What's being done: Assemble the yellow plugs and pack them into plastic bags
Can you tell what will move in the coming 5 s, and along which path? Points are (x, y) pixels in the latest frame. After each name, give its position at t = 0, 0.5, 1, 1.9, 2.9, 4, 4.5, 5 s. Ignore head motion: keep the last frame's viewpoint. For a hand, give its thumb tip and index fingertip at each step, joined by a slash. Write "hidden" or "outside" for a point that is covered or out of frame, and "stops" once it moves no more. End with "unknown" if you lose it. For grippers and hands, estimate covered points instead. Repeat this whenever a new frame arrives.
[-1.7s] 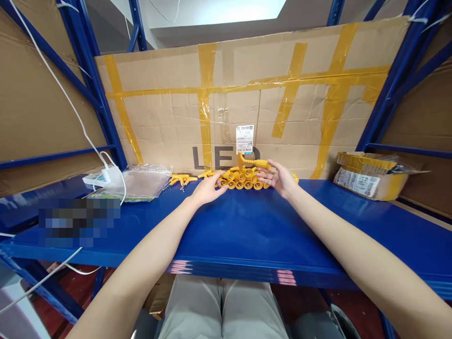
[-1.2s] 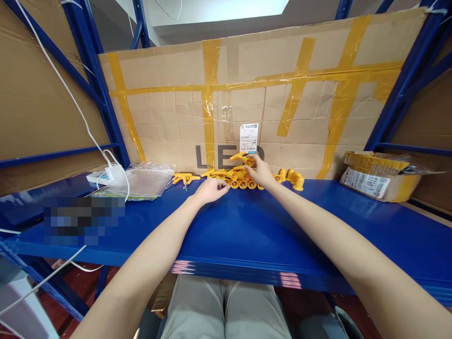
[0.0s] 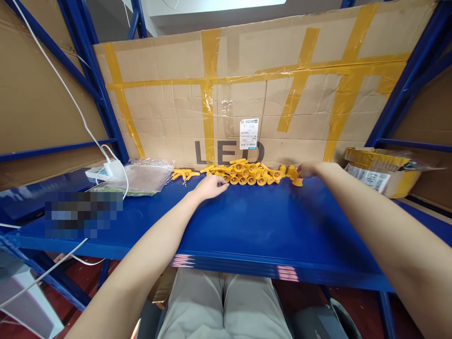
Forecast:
yellow plug stem with metal spiral: hidden hidden hidden (181, 172) (186, 171) (208, 184) (211, 185) (214, 184)
yellow flanged plug sleeve: (299, 182) (298, 184) (298, 186) (295, 186) (295, 186) (294, 186) (290, 184) (273, 186)
left hand: (228, 185)/(224, 191) (227, 185)/(224, 191) (226, 185)/(224, 191) (201, 170)/(203, 171) (184, 168)/(186, 166) (205, 186)/(205, 181) (207, 188)/(209, 184) (208, 188)/(210, 184)

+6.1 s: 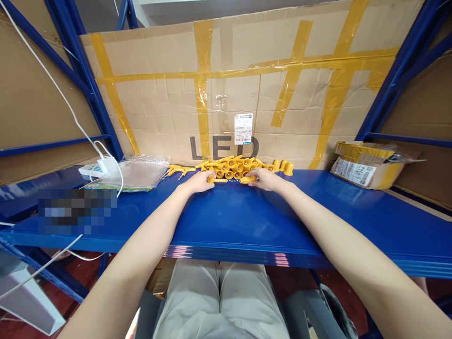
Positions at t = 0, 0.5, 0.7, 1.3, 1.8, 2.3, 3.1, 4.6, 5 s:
yellow flanged plug sleeve: (248, 180) (247, 181) (247, 181) (243, 181) stops
left hand: (211, 185)/(215, 180) (213, 185)/(216, 181) (213, 185)/(216, 180) (220, 188)/(223, 180) (218, 188)/(220, 182) (219, 187)/(221, 181) (216, 186)/(217, 180) (224, 184)/(219, 179) (225, 185)/(220, 178)
right hand: (249, 184)/(243, 178) (248, 185)/(243, 179) (248, 186)/(243, 180) (244, 186)/(239, 180) (243, 185)/(238, 179) (243, 184)/(237, 179) (241, 185)/(242, 179) (240, 181)/(244, 182) (242, 172)/(244, 186)

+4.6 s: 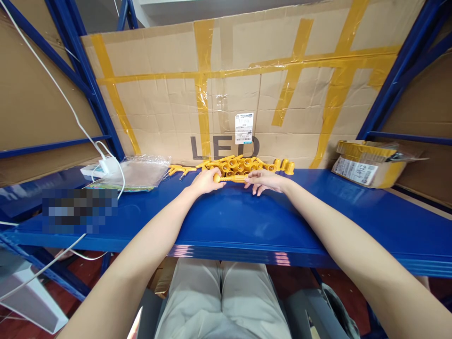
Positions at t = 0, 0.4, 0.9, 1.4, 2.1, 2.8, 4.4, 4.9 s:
yellow plug stem with metal spiral: (224, 178) (225, 179) (225, 179) (224, 179) (230, 156) (212, 158) hidden hidden
yellow flanged plug sleeve: (239, 178) (240, 179) (240, 179) (240, 178) (245, 152) (228, 158) hidden hidden
left hand: (225, 184)/(220, 178) (226, 184)/(221, 178) (226, 184)/(222, 178) (226, 185)/(222, 178) (211, 166)/(209, 161) (205, 175)/(205, 176) (207, 178)/(207, 181) (208, 178)/(206, 182)
right hand: (241, 181)/(245, 181) (243, 172)/(245, 185) (241, 176)/(243, 183) (242, 178)/(244, 180) (244, 154)/(250, 150) (222, 166)/(213, 162) (280, 167)/(275, 160) (281, 169)/(278, 167)

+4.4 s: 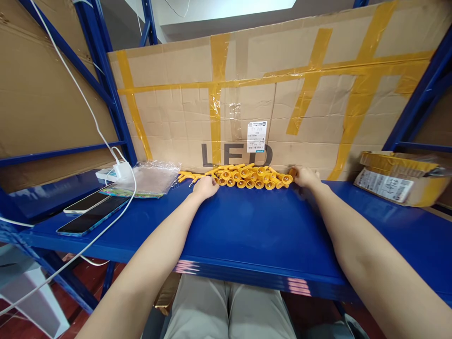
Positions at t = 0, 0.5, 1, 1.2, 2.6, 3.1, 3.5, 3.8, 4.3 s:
yellow flanged plug sleeve: hidden hidden hidden hidden (298, 182) (302, 188) stops
left hand: (217, 186)/(216, 190) (218, 186)/(216, 190) (217, 186)/(216, 190) (217, 186)/(216, 190) (212, 180)/(211, 182) (192, 187)/(192, 183) (195, 184)/(194, 185) (199, 177)/(197, 179) (203, 170)/(202, 174)
right hand: (295, 178)/(289, 170) (296, 180)/(293, 177) (296, 179)/(294, 176) (297, 175)/(296, 173) (301, 185)/(303, 183) (301, 187)/(306, 185) unknown

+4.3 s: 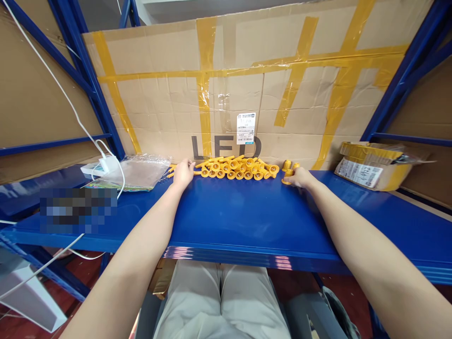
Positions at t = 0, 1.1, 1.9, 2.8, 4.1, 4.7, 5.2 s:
yellow plug stem with metal spiral: (191, 170) (201, 179) (220, 184) (225, 182) stops
yellow flanged plug sleeve: (287, 180) (271, 181) (248, 183) (242, 181) stops
left hand: (193, 163)/(193, 166) (191, 184)/(199, 175) (214, 186)/(216, 184) (219, 188)/(222, 182) stops
right hand: (283, 179)/(288, 177) (266, 188)/(272, 186) (252, 187)/(244, 181) (243, 186)/(236, 178) (241, 179)/(244, 183) (242, 176)/(251, 190) (239, 181)/(243, 181)

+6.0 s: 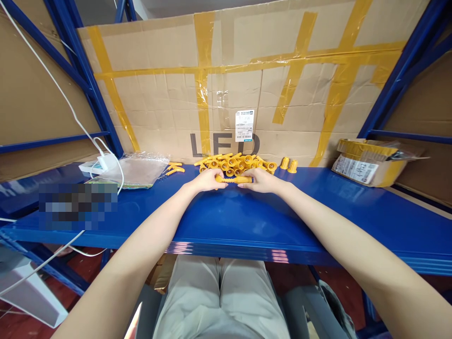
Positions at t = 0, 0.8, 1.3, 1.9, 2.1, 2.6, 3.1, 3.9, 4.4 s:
yellow plug stem with metal spiral: (227, 180) (228, 180) (228, 179) (227, 179) (227, 178) (229, 178) (229, 176) (229, 172) (228, 150)
yellow flanged plug sleeve: (243, 180) (245, 181) (244, 179) (243, 179) (243, 179) (246, 180) (247, 178) (246, 175) (244, 153)
left hand: (227, 186)/(222, 182) (227, 185)/(223, 180) (227, 184)/(222, 179) (227, 184)/(222, 179) (228, 183)/(222, 177) (230, 182)/(224, 177) (230, 181)/(225, 174) (229, 177)/(228, 166) (204, 168)/(203, 160)
right hand: (238, 186)/(245, 186) (238, 183)/(244, 189) (238, 181)/(242, 184) (239, 184)/(243, 184) (239, 181)/(244, 185) (241, 175)/(242, 180) (242, 172)/(244, 180) (243, 170)/(241, 175) (240, 148)/(239, 148)

